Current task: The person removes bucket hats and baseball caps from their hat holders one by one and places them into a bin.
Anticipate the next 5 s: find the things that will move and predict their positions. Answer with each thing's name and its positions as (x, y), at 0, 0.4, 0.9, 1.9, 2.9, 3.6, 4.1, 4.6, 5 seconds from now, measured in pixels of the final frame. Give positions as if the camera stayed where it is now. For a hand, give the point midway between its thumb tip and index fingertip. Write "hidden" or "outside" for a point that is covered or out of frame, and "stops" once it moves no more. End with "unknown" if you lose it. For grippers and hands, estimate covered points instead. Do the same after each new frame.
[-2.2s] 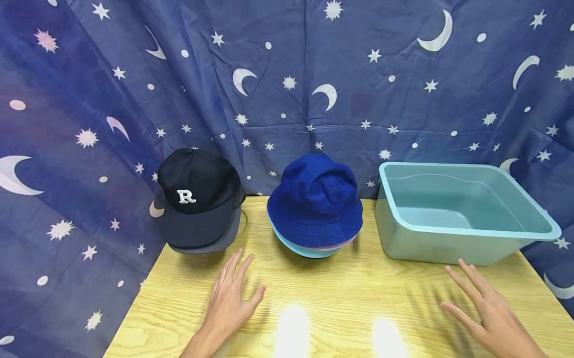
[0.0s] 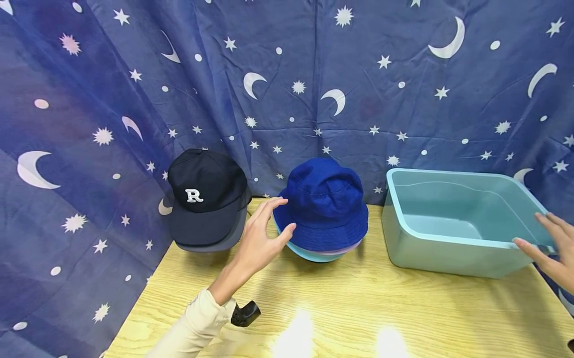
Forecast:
dark blue bucket hat: (323, 203) (323, 203) (323, 203) (323, 203) (330, 206) (328, 209) (328, 204) (334, 192) (344, 190)
left hand: (290, 213) (298, 199) (306, 189) (320, 176) (327, 174) (325, 167) (326, 159) (329, 141) (339, 135)
right hand: (527, 224) (536, 222) (540, 228) (544, 227) stops

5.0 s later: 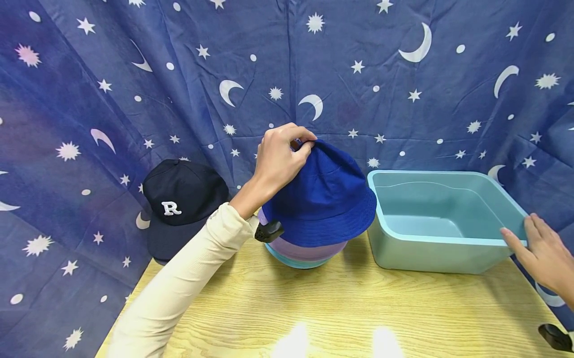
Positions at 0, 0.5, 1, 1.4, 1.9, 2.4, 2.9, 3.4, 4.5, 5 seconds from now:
dark blue bucket hat: (320, 196) (338, 192) (357, 186) (379, 183) (404, 180) (432, 185) (453, 187) (450, 191) (452, 194) (447, 198)
left hand: (313, 141) (333, 134) (356, 122) (379, 117) (401, 114) (428, 119) (439, 127) (441, 136) (447, 143) (443, 167)

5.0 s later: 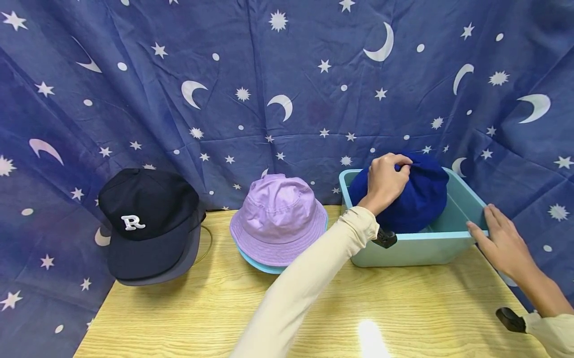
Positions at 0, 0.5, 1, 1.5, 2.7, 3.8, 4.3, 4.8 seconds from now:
dark blue bucket hat: (414, 195) (434, 211) (423, 215) (416, 218) (397, 217) stops
left hand: (409, 164) (432, 188) (418, 196) (398, 207) (394, 200) (338, 166) (302, 165) (288, 175)

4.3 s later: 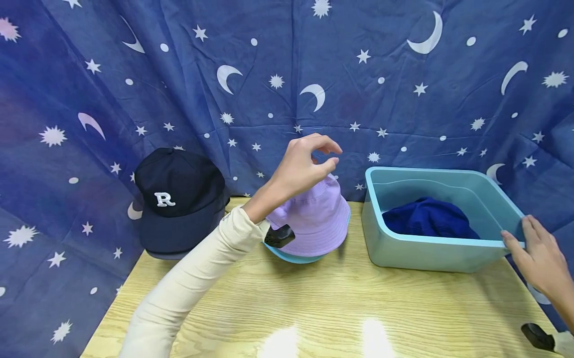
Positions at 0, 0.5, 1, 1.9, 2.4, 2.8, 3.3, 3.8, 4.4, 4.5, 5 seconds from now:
lavender bucket hat: (308, 214) (308, 214) (308, 214) (309, 212) (312, 210) (312, 208) (312, 206) (312, 205) (315, 198) (317, 197) (327, 192)
left hand: (336, 158) (319, 167) (312, 173) (313, 173) (310, 167) (309, 165) (307, 163) (307, 161) (314, 151) (316, 150) (324, 141)

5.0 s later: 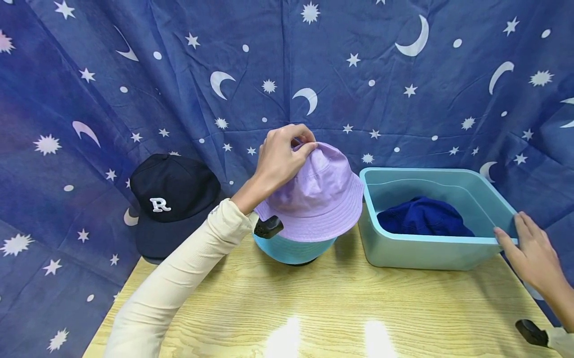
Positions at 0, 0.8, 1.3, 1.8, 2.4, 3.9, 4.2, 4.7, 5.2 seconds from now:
lavender bucket hat: (314, 193) (336, 180) (356, 175) (380, 172) (415, 178) (456, 184) (459, 185) (457, 186) (456, 193)
left hand: (315, 144) (339, 123) (358, 114) (381, 106) (416, 111) (455, 127) (459, 132) (459, 134) (450, 147)

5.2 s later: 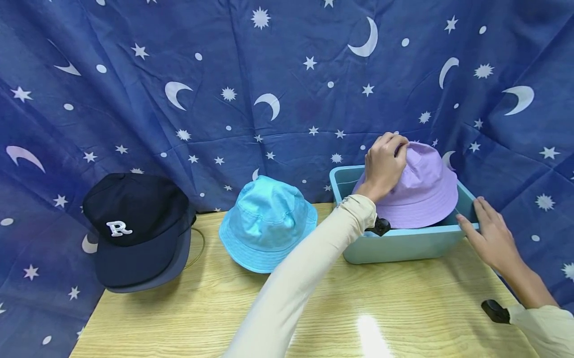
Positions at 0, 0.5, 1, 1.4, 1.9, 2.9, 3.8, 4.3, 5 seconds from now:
lavender bucket hat: (414, 187) (410, 194) (400, 206) (392, 206) stops
left hand: (406, 142) (405, 156) (393, 184) (381, 184) (367, 183) (333, 184) (302, 191) (277, 191) (273, 187)

